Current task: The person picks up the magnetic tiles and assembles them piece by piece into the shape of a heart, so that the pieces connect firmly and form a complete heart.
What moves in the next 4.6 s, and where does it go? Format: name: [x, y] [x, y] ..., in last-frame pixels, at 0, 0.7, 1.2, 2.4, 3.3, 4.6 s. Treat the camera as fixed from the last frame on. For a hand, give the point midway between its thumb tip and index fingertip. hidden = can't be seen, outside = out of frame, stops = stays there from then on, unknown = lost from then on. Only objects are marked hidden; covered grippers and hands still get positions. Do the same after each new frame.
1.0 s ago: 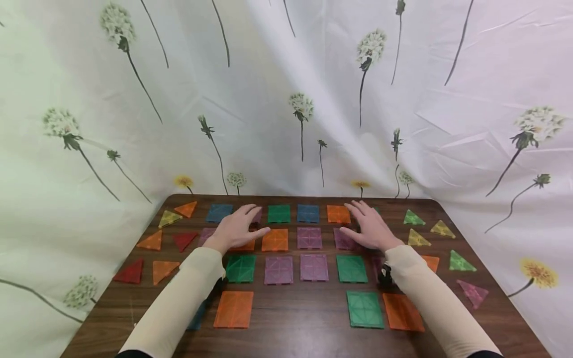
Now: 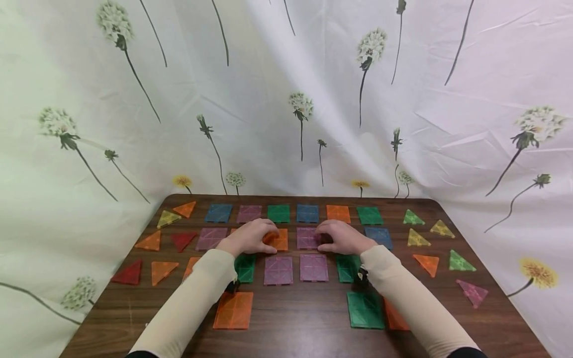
left hand: [267, 243] [273, 239] [272, 238] [271, 240] [271, 266] [275, 233]
right hand: [304, 241] [302, 242] [304, 268] [301, 259] [301, 259] [301, 231]

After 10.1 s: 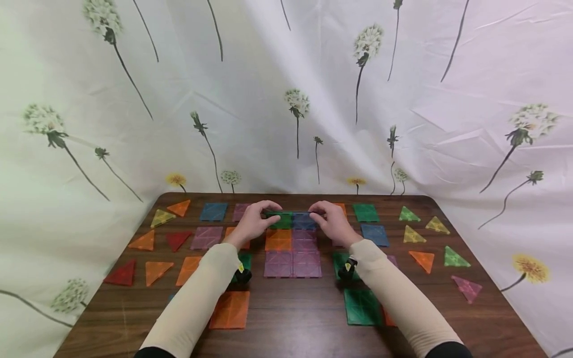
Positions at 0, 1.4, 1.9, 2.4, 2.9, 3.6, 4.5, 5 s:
blue square tile: [213, 212] [216, 209] [218, 207] [215, 202] [235, 209] [256, 225] [265, 229] [264, 230]
left hand: [269, 213] [211, 208] [210, 207] [205, 197] [227, 203] [248, 224] [256, 218] [257, 216]

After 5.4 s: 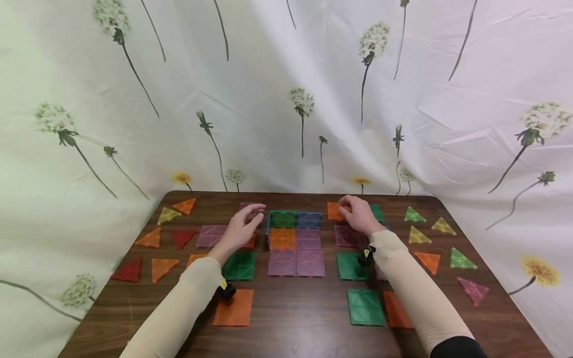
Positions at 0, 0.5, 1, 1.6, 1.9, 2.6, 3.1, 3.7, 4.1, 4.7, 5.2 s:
orange square tile: [337, 211] [336, 211] [339, 208] [343, 206] [347, 204] [344, 215] [330, 231] [326, 232] [324, 231] stops
purple square tile: [247, 206] [247, 206] [251, 210] [252, 210] [251, 209] [242, 202] [238, 213] [251, 228] [257, 238] [258, 244] [263, 252]
left hand: [253, 211] [234, 208] [237, 208] [239, 208] [238, 208] [231, 201] [229, 214] [240, 230] [247, 240] [246, 247] [251, 254]
right hand: [327, 206] [325, 208] [326, 202] [335, 202] [341, 201] [340, 213] [322, 226] [312, 228] [307, 230] stops

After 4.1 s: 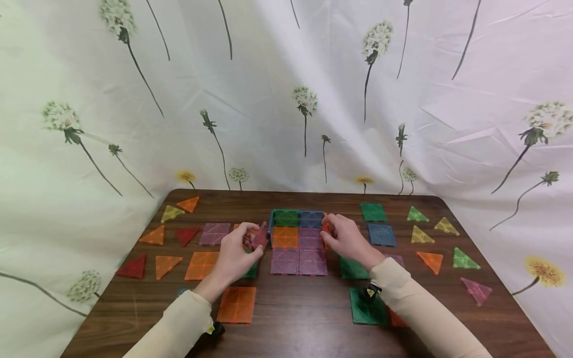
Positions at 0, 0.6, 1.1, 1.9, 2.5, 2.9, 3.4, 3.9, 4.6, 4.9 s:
purple square tile: [260, 237] [260, 242] [265, 250] [268, 249] stops
orange square tile: [237, 227] [237, 227] [237, 227] [237, 227] [237, 227] [237, 227] [237, 227] [237, 227] [251, 224] [247, 227]
blue square tile: [382, 235] [382, 235] [382, 235] [382, 235] [382, 235] [382, 235] [382, 235] [382, 235] [373, 224] [372, 225]
left hand: [250, 238] [249, 245] [253, 252] [265, 248] [262, 235] [250, 228] [233, 230] [234, 228] [239, 233] [239, 233]
right hand: [310, 229] [309, 229] [309, 230] [308, 227] [320, 210] [353, 205] [361, 210] [359, 209] [363, 203] [362, 203]

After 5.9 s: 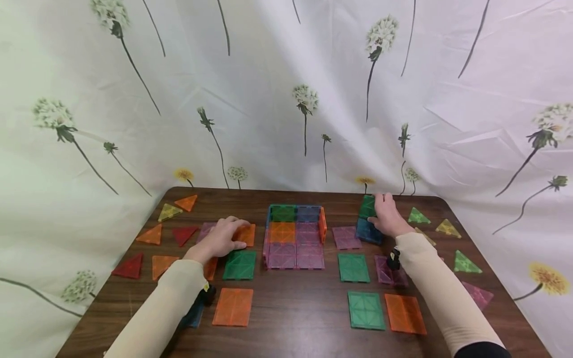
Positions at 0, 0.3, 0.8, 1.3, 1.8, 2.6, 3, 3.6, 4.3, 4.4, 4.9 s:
green square tile: [369, 206] [372, 199] [364, 210] [350, 230] [337, 248] [319, 250] [319, 251] [325, 246] stops
orange square tile: [244, 235] [244, 235] [240, 232] [233, 229] [227, 229] [241, 238] [252, 243] [275, 251] [282, 264] stops
left hand: [237, 234] [237, 233] [235, 228] [230, 222] [226, 219] [245, 227] [258, 230] [276, 239] [281, 255] stops
right hand: [359, 206] [362, 199] [351, 205] [337, 225] [325, 241] [311, 239] [311, 244] [309, 243] [310, 242] stops

